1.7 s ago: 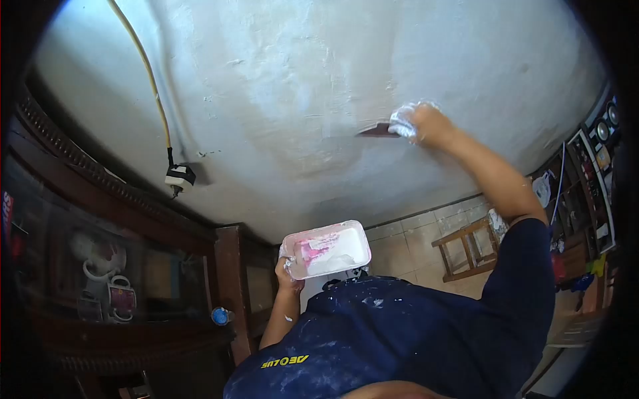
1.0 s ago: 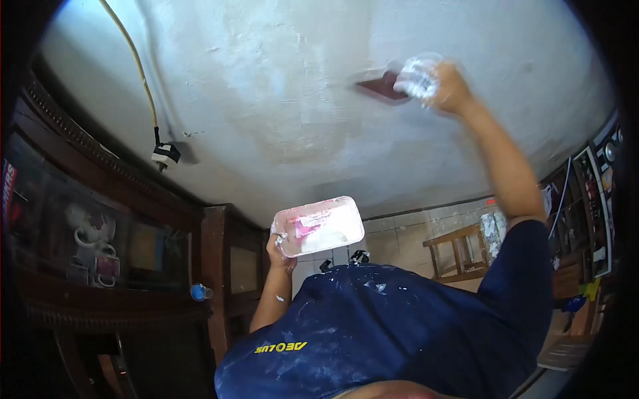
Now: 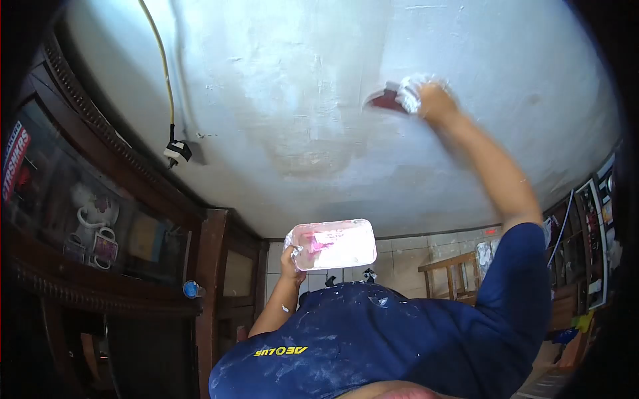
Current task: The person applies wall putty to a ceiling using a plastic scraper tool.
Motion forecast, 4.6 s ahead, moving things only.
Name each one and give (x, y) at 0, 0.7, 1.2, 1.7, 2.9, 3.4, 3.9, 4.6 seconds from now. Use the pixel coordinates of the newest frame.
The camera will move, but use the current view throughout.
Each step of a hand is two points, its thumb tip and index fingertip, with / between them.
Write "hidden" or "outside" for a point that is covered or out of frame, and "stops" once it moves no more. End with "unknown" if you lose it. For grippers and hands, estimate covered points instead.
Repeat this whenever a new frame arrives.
pink plastic putty tub: (332, 244) (334, 244) (344, 226) (391, 207) (319, 229) (282, 236) (280, 242) (276, 244)
red plastic scraper: (387, 99) (353, 126) (427, 124) (436, 247) (361, 109) (354, 152) hidden hidden
left hand: (293, 243)/(304, 232) (291, 242)/(304, 231) (303, 230)/(312, 215) (361, 205)/(362, 194) (290, 235)/(288, 219) (253, 244)/(251, 227) (250, 248)/(249, 232) (246, 251)/(247, 234)
right hand: (402, 97)/(410, 90) (369, 127)/(367, 117) (448, 124)/(449, 113) (448, 245)/(445, 242) (379, 107)/(379, 97) (373, 145)/(377, 134) outside outside

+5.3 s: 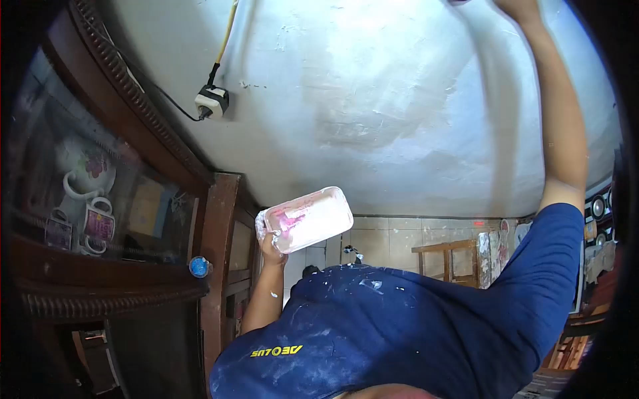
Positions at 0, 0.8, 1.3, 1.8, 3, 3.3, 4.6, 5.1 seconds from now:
pink plastic putty tub: (308, 219) (290, 226) (288, 228) (297, 211) (440, 175) (470, 184) (462, 192) (451, 202)
red plastic scraper: (459, 2) outside (329, 87) (371, 76) (482, 202) (479, 195) (478, 183) (453, 202)
left hand: (273, 230)/(272, 210) (260, 239)/(258, 222) (258, 239)/(256, 225) (267, 228)/(259, 206) (425, 177)/(418, 159) (458, 182)/(452, 163) (446, 190)/(443, 175) (433, 192)/(433, 182)
right hand: outside outside (344, 81)/(351, 73) (400, 75)/(398, 63) (489, 209)/(492, 201) (492, 208)/(491, 198) (492, 195)/(491, 186) (468, 208)/(465, 198)

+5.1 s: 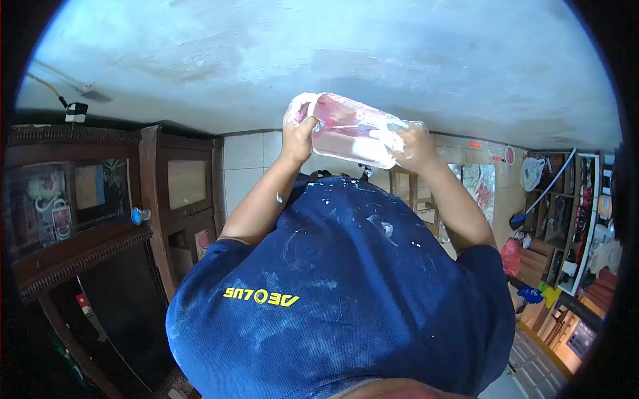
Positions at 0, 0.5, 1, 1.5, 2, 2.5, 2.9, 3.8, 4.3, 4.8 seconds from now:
pink plastic putty tub: (354, 131) (239, 135) (174, 164) (169, 169) (181, 166) (227, 148) (329, 129) (401, 119) stops
red plastic scraper: (357, 132) (252, 123) (170, 152) (167, 168) (180, 165) (233, 141) (336, 126) (430, 118) (402, 142) (397, 129)
left hand: (313, 117)/(319, 100) (207, 141)/(205, 121) (159, 174)/(155, 158) (155, 176)/(149, 158) (162, 171)/(158, 152) (197, 153)/(196, 128) (281, 127)/(285, 98) (361, 113)/(366, 91) (368, 99)/(372, 80) (361, 103)/(367, 81)
right hand: (389, 145)/(386, 126) (273, 147)/(271, 129) (188, 174)/(183, 158) (182, 182)/(178, 166) (197, 181)/(192, 170) (253, 165)/(254, 150) (365, 155)/(369, 134) (444, 149)/(451, 132) (440, 171)/(441, 148) (432, 149)/(427, 125)

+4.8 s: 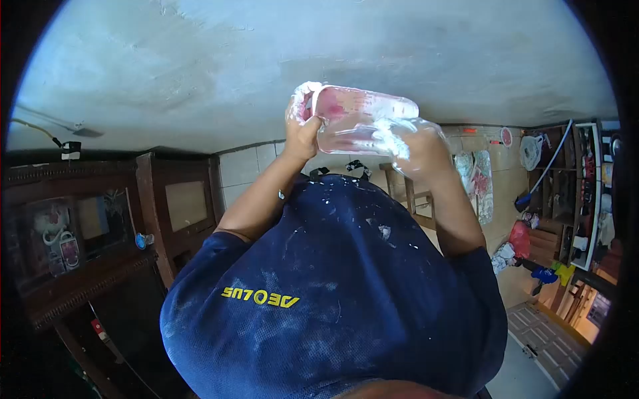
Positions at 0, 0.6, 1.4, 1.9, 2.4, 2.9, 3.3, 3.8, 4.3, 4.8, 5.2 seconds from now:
pink plastic putty tub: (363, 119) (365, 116) (260, 143) (190, 194) (193, 192) (208, 158) (213, 142) (179, 154) (159, 159) (162, 169) (150, 178)
red plastic scraper: (357, 135) (355, 138) (316, 121) (194, 168) (186, 195) (203, 191) (251, 133) (236, 152) (155, 191) (190, 127) (188, 91)
left hand: (318, 114)/(322, 90) (318, 115)/(322, 90) (221, 153)/(227, 136) (167, 205)/(171, 191) (170, 196)/(172, 181) (176, 167)/(184, 152) (184, 157)/(185, 145) (161, 175)/(158, 166) (144, 172)/(143, 164) (144, 176)/(145, 168) (133, 185)/(136, 176)
right hand: (398, 150)/(388, 125) (405, 149)/(395, 131) (330, 134)/(334, 117) (205, 181)/(205, 168) (202, 216)/(201, 199) (232, 205)/(216, 190) (273, 148)/(268, 138) (246, 150)/(249, 146) (172, 200)/(161, 188) (195, 145)/(202, 137) (188, 110)/(197, 103)

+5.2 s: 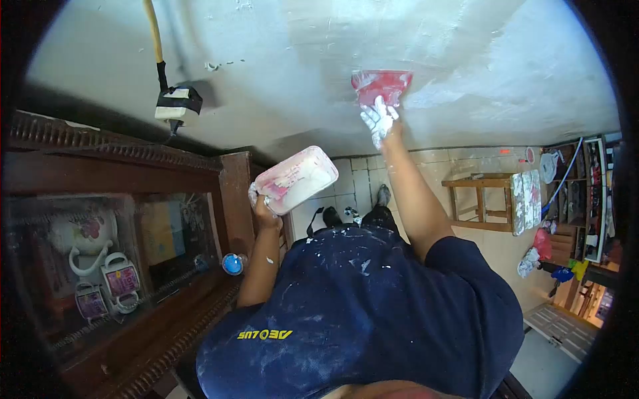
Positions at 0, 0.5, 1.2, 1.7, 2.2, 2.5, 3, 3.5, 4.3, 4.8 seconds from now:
pink plastic putty tub: (296, 181) (294, 179) (288, 192) (304, 190) (314, 186) (316, 181) (323, 179) (330, 180) (336, 181) (327, 188)
red plastic scraper: (380, 88) (361, 134) (350, 119) (359, 145) (387, 122) (422, 81) (400, 124) (398, 148) (410, 114) (388, 146)
left hand: (264, 188)/(266, 177) (262, 186)/(266, 174) (258, 201)/(261, 190) (271, 199)/(276, 184) (279, 192)/(289, 180) (282, 188)/(292, 174) (286, 185)/(296, 171) (295, 186)/(301, 171) (296, 194)/(303, 174) (288, 205)/(295, 186)
right hand: (387, 108)/(383, 103) (375, 144)/(375, 139) (359, 133)/(363, 125) (368, 156)/(369, 152) (392, 129)/(390, 131) (424, 100)/(419, 102) (410, 134)/(406, 132) (405, 149)/(403, 151) (424, 130)/(420, 125) (391, 148)/(391, 146)

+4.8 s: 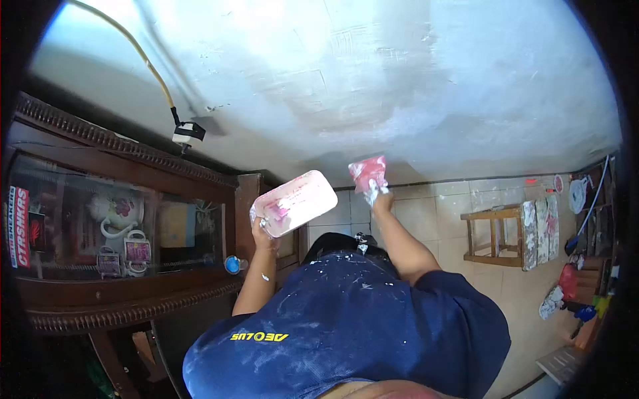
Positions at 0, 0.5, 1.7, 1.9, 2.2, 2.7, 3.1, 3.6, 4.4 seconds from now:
pink plastic putty tub: (295, 203) (293, 206) (286, 210) (288, 210) (291, 207) (270, 194) (260, 201) (264, 188) (269, 170)
red plastic scraper: (368, 173) (325, 47) (363, 152) (362, 48) (381, 38) (296, 28) (334, 160) (304, 150) outside
left hand: (259, 212)/(269, 199) (258, 218)/(268, 204) (252, 222)/(260, 207) (253, 221)/(262, 204) (256, 218)/(263, 205) (237, 201)/(247, 187) (230, 206)/(239, 194) (232, 190)/(237, 177) (230, 174)/(246, 163)
right hand: (370, 174)/(372, 173) (334, 69)/(336, 70) (374, 160)/(375, 156) (382, 70)/(383, 63) (390, 63)/(394, 64) (315, 54)/(323, 48) (342, 163)/(348, 159) (325, 162)/(328, 152) outside

